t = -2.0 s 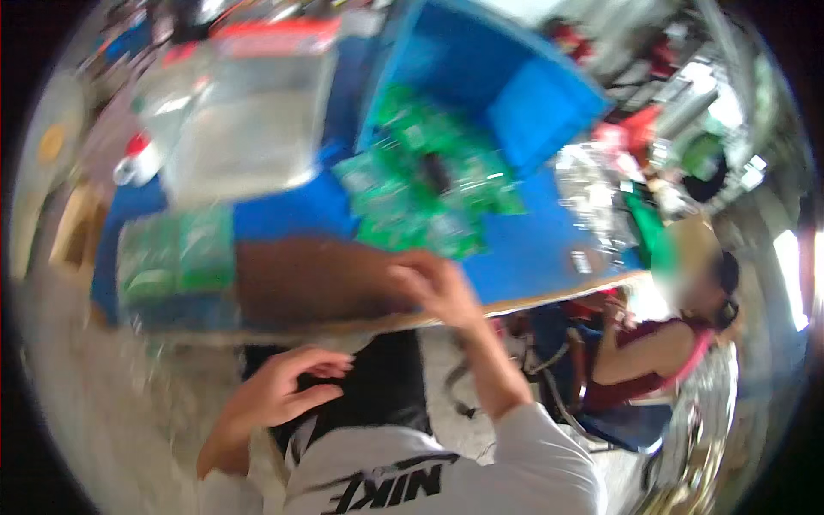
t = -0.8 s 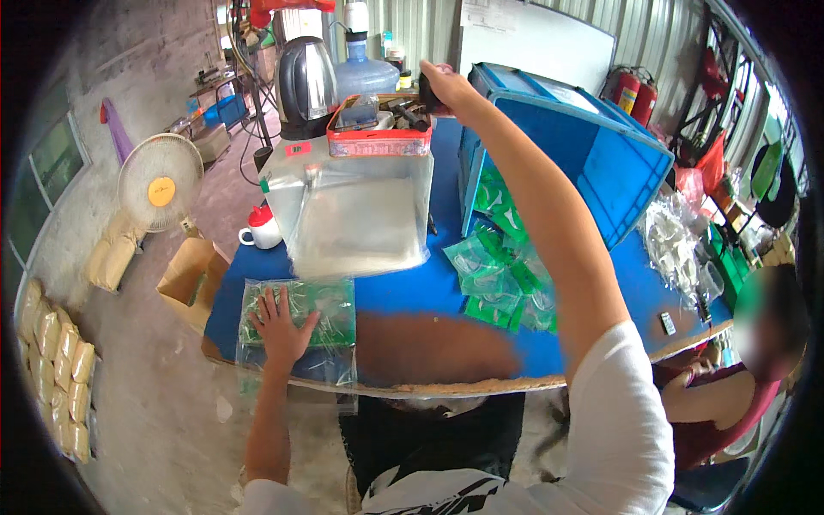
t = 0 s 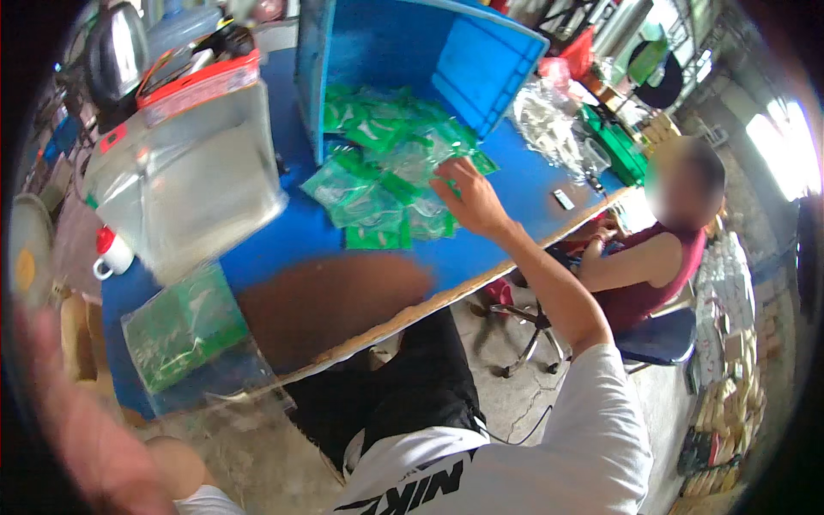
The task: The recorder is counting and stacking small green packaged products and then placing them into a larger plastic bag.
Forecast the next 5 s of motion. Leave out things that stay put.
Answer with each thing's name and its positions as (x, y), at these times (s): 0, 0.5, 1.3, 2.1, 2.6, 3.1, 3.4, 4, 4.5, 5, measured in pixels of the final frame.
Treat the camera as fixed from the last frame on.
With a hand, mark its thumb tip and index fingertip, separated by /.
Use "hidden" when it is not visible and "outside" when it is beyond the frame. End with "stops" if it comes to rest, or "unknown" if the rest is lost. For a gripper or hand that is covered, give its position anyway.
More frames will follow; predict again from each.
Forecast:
stack of green packets: hidden hidden hidden hidden hidden hidden hidden hidden (341, 290) (288, 362)
loose pile of green packets: (389, 167) (389, 167) (400, 177) (388, 201) (395, 192) (393, 184) (394, 182) (398, 189) (397, 197) (397, 197)
right hand: (436, 182)/(441, 172) (466, 201)/(474, 178) (346, 99)/(369, 83) (421, 217)/(448, 174) (403, 204)/(420, 171) (387, 234)/(390, 191) (392, 233)/(381, 201) (328, 240)/(339, 191) (369, 352)/(346, 316) (370, 336)/(357, 321)

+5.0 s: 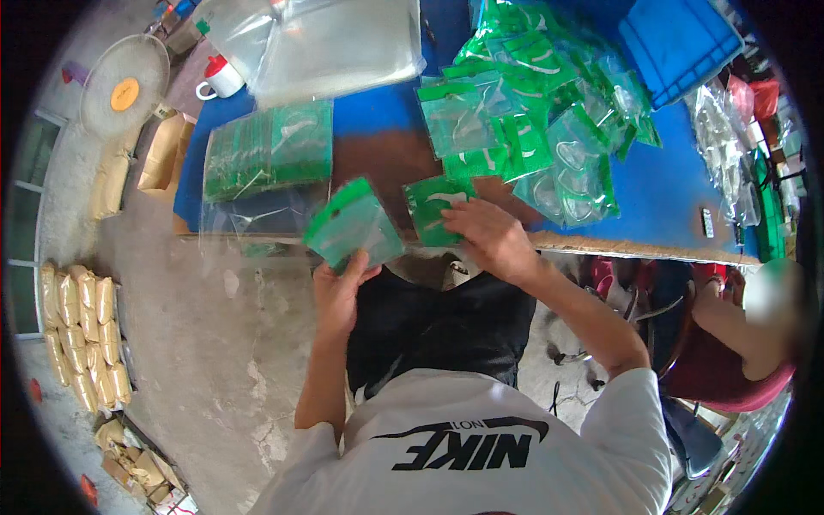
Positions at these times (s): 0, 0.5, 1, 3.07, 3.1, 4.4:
stack of green packets: (353, 227) (388, 222) (384, 238) (400, 219) (396, 221) (362, 238)
left hand: (361, 250)/(363, 238) (390, 255)/(368, 223) (387, 261)/(387, 248) (386, 274)/(390, 243) (396, 267)/(396, 237) (363, 273)/(362, 253)
right hand: (454, 239)/(447, 216) (439, 159)/(455, 140) (427, 189)/(440, 158) (456, 209)/(450, 209) (454, 216)/(445, 221) (410, 133)/(433, 95)

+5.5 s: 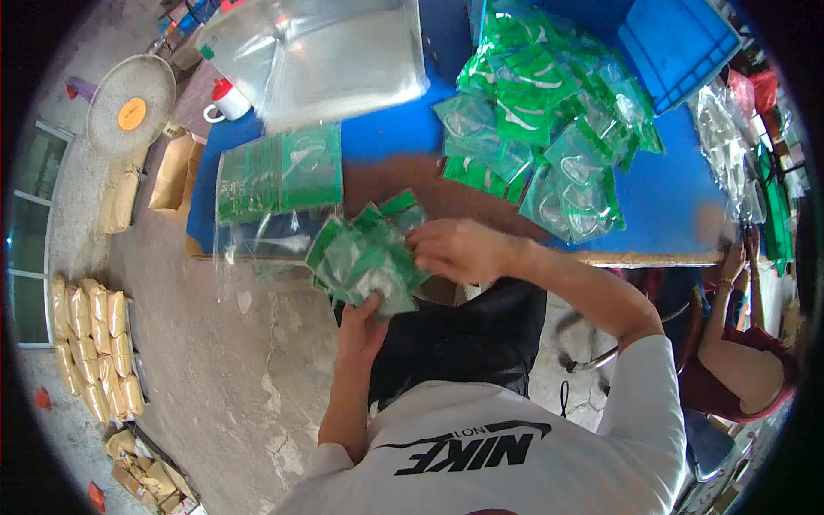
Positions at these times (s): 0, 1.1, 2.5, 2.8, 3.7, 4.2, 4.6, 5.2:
stack of green packets: (366, 255) (378, 263) (380, 269) (367, 268) (375, 257) (366, 268) (381, 265) (365, 269)
left hand: (375, 298)/(369, 269) (376, 307)/(374, 274) (378, 305)/(386, 275) (348, 309)/(364, 281) (368, 303)/(386, 261) (364, 318)/(364, 285) (373, 304)/(377, 277) (369, 326)/(373, 286)
right hand: (424, 272)/(414, 252) (452, 200)/(451, 164) (445, 225)/(450, 181) (475, 249)/(462, 234) (443, 222)/(450, 211) (450, 186)/(463, 165) (475, 189)/(496, 168) (442, 277)/(442, 242)

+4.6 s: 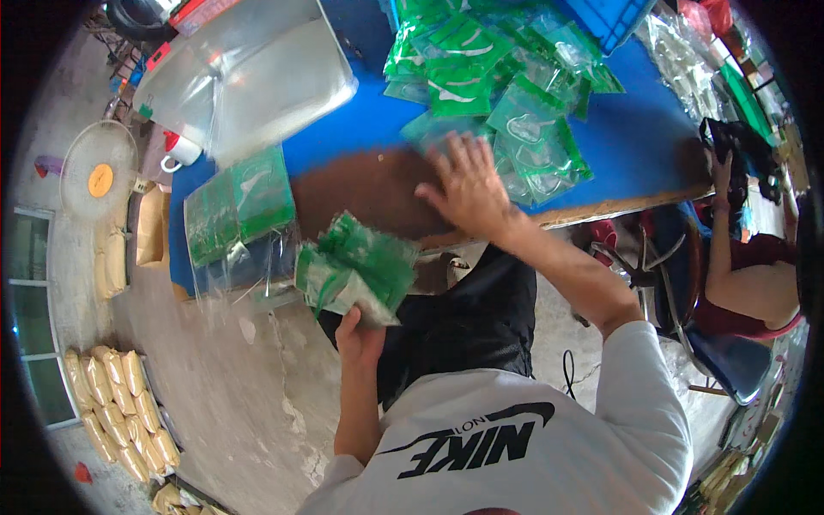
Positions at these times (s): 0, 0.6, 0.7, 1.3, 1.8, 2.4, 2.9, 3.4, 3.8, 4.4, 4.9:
stack of green packets: (357, 268) (341, 275) (337, 273) (372, 204) (346, 159) (346, 176) (393, 199) (352, 261) (357, 265) (384, 253) (378, 267)
left hand: (355, 308)/(356, 280) (355, 330)/(353, 290) (343, 314)/(351, 280) (376, 226)/(317, 157) (350, 187)/(300, 121) (364, 211)/(342, 175) (396, 242)/(380, 190) (341, 294)/(356, 272) (359, 294)/(365, 270) (377, 302)/(381, 268) (374, 316)/(389, 279)
right hand: (432, 173)/(451, 147) (415, 269)/(409, 233) (421, 221)/(422, 205) (393, 227)/(404, 135) (370, 200)/(385, 131) (380, 231)/(382, 167) (399, 213)/(417, 127) (447, 161)/(470, 114) (423, 263)/(399, 233) (440, 210)/(432, 177) (462, 225)/(440, 208)

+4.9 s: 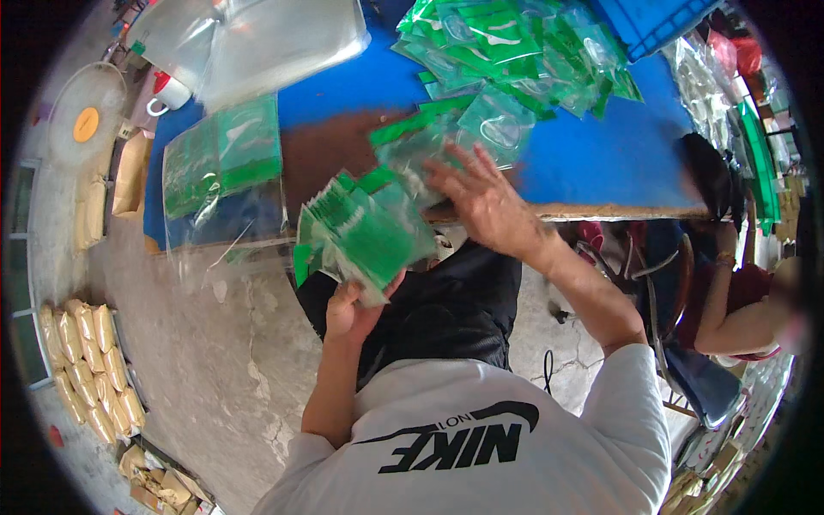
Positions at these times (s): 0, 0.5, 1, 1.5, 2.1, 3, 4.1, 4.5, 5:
stack of green packets: (363, 234) (385, 221) (388, 218) (358, 227) (370, 145) (382, 219) (403, 149) (431, 126) (430, 118)
left hand: (353, 287)/(372, 248) (378, 276)/(386, 234) (384, 275)/(391, 234) (370, 282)/(376, 234) (392, 198)/(350, 123) (377, 263)/(376, 184) (226, 245)/(211, 217) (239, 262)/(219, 230) (221, 242)/(219, 228)
right hand: (458, 202)/(438, 180) (453, 251)/(438, 212) (463, 154)/(461, 130) (380, 268)/(394, 173) (388, 202)/(406, 118) (433, 190)/(368, 254) (410, 175)/(454, 109) (429, 163)/(487, 100) (427, 153)/(490, 95)

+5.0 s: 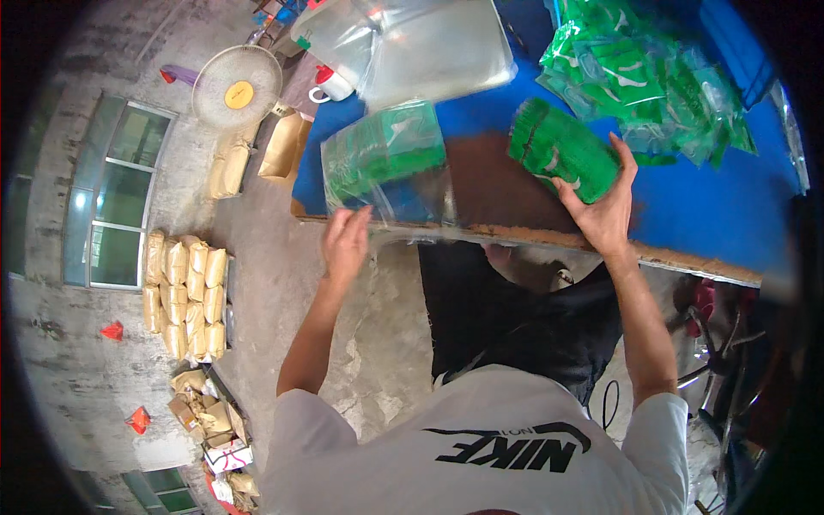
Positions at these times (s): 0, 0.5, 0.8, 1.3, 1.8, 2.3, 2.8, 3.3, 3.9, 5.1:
large clear plastic bag with green packets: (386, 165) (393, 165) (401, 163) (400, 161) (402, 165) (415, 163) (410, 166) (426, 169) (449, 165) (476, 161)
stack of green packets: (564, 149) (530, 160) (508, 177) (480, 208) (481, 189) (458, 180) (419, 162) (433, 163) (451, 149) (493, 148)
left hand: (365, 220)/(366, 208) (437, 192)/(433, 182) (426, 179)/(423, 173) (426, 178)/(428, 172) (426, 172)/(420, 170) (420, 167)/(416, 161) (479, 157)/(476, 155) (366, 128)/(389, 126) (387, 116)/(418, 116) (441, 153)/(435, 105)
right hand: (559, 181)/(615, 134) (535, 176)/(568, 126) (514, 173)/(501, 162) (485, 192)/(478, 196) (486, 174)/(479, 174) (447, 176)/(484, 164) (449, 178)/(456, 159) (424, 134)/(461, 117) (456, 177)/(502, 133) (445, 231)/(447, 221)

